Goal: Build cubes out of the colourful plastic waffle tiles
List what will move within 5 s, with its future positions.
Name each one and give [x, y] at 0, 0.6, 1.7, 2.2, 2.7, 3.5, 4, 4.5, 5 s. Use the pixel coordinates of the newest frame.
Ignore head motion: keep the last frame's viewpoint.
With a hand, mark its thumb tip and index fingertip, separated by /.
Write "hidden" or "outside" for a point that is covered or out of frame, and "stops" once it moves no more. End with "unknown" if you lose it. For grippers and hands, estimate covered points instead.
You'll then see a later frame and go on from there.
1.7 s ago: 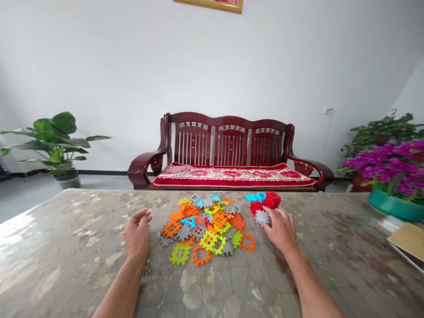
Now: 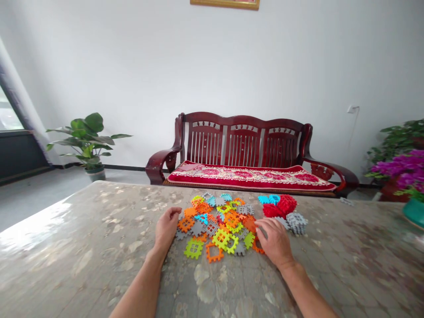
orange waffle tile: [185, 224] [186, 220] [175, 221] [172, 219] [159, 223] stops
gray window waffle tile: [181, 234] [181, 234] [181, 234] [181, 234] [184, 227] [181, 219] [179, 213] [173, 212] [175, 214]
gray solid waffle tile: hidden hidden hidden hidden hidden [189, 223] [178, 220] [180, 216] [181, 219]
left hand: [177, 215]/[181, 211] [190, 222]/[193, 220] [172, 216]/[172, 208] [181, 216]/[181, 216] [180, 236]/[187, 221] [178, 231]/[191, 217] [177, 218]/[181, 208] [171, 215]/[171, 206] [177, 217]/[175, 208]

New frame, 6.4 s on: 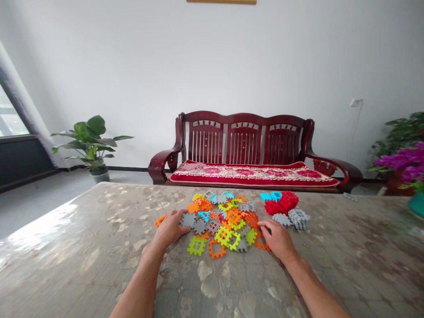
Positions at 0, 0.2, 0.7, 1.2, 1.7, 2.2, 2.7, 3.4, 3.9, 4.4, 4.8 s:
gray solid waffle tile: [188, 220] [188, 220] [188, 219] [204, 213] [242, 214] [276, 215] [279, 219] [278, 218] [277, 221] [282, 218] [282, 218]
left hand: [186, 228]/[187, 213] [186, 227]/[187, 214] [184, 224]/[186, 216] [202, 212]/[200, 209] [233, 235]/[229, 216] [189, 207]/[185, 200] [180, 211]/[180, 204] [181, 210]/[180, 205] [173, 214]/[172, 207] [182, 218]/[184, 213] [210, 222]/[213, 215]
right hand: [264, 227]/[257, 226] [264, 227]/[257, 227] [264, 227]/[257, 226] [260, 225]/[253, 221] [232, 252]/[226, 228] [277, 222]/[271, 208] [283, 222]/[278, 211] [282, 222]/[280, 215] [277, 222]/[273, 215] [265, 228]/[258, 227] [264, 228]/[258, 227]

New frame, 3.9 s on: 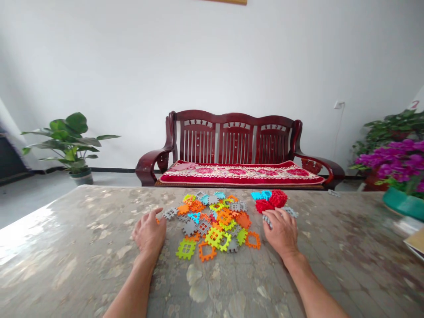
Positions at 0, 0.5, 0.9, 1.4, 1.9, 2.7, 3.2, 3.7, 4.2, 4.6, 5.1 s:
red solid waffle tile: hidden hidden hidden hidden hidden hidden [207, 210] [220, 214] [235, 220] [255, 209] [262, 204]
left hand: [161, 217]/[160, 210] [171, 220]/[174, 215] [200, 223]/[204, 216] [197, 224]/[201, 227] [210, 217]/[212, 214] [210, 219]/[209, 221] [199, 213]/[199, 214] unknown
right hand: [267, 221]/[263, 214] [255, 227]/[249, 226] [255, 227]/[249, 226] [255, 226]/[248, 226] [228, 239]/[225, 219] [228, 240]/[225, 220] [228, 240]/[225, 223] [232, 234]/[229, 217] [234, 229]/[237, 215] [256, 216]/[258, 208] [265, 205]/[270, 202]

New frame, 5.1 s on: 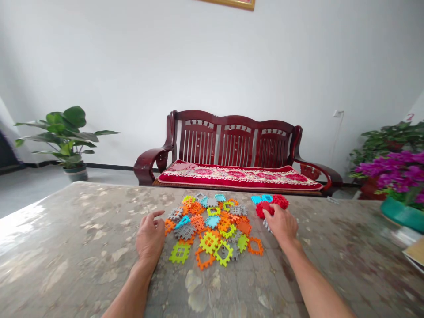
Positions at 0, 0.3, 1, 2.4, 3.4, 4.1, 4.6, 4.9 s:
gray window waffle tile: [176, 214] [176, 214] [176, 214] [183, 212] stops
left hand: [159, 220]/[163, 214] [161, 220]/[164, 214] [162, 220]/[166, 213] [184, 221]/[181, 217] [175, 218]/[177, 217] [178, 218]/[179, 217] stops
right hand: [266, 210]/[271, 207] [265, 209]/[270, 206] [253, 225]/[250, 222] [250, 229]/[245, 231] [251, 231]/[245, 230] [249, 231]/[244, 227] [244, 235]/[241, 225] [245, 233]/[241, 229]

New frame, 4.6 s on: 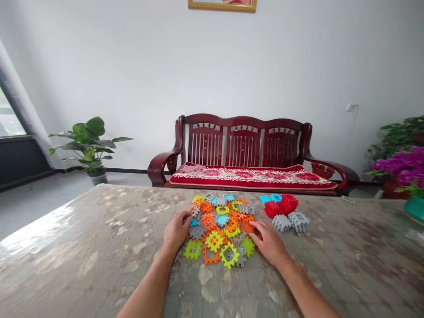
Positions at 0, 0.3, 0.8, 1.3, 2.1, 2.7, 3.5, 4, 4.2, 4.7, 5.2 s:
orange window waffle tile: hidden [233, 216] [233, 216] [233, 218] [273, 230] [275, 230] [273, 231] [288, 241] [289, 240] stops
left hand: [189, 218]/[191, 217] [189, 219]/[192, 218] [189, 219]/[192, 218] [189, 218]/[192, 218] [189, 218]/[191, 218] [247, 277]/[249, 240] [187, 215]/[184, 211] [191, 217]/[189, 213] stops
right hand: [253, 233]/[249, 224] [254, 231]/[250, 227] [240, 224]/[238, 216] [239, 220]/[235, 212] [278, 224]/[272, 218] [247, 220]/[247, 209] [283, 246]/[269, 236] [289, 245]/[291, 235] [291, 245]/[291, 236] [292, 243]/[293, 230] [291, 242]/[290, 228]

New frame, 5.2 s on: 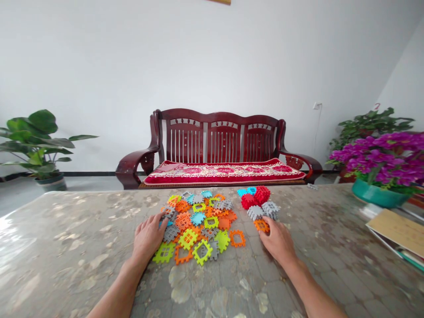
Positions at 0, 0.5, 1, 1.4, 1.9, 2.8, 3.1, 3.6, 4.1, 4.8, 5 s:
orange open-frame waffle tile: [237, 238] [237, 238] [237, 238] [237, 236] [241, 233] [261, 223] stops
right hand: [263, 230]/[263, 218] [265, 230]/[265, 216] [257, 233]/[254, 224] [239, 243]/[234, 231] [247, 228]/[244, 220] [266, 230]/[262, 213] [269, 229]/[266, 215] [264, 230]/[267, 215] [261, 229]/[266, 214] [240, 230]/[233, 225] [231, 222]/[226, 222]

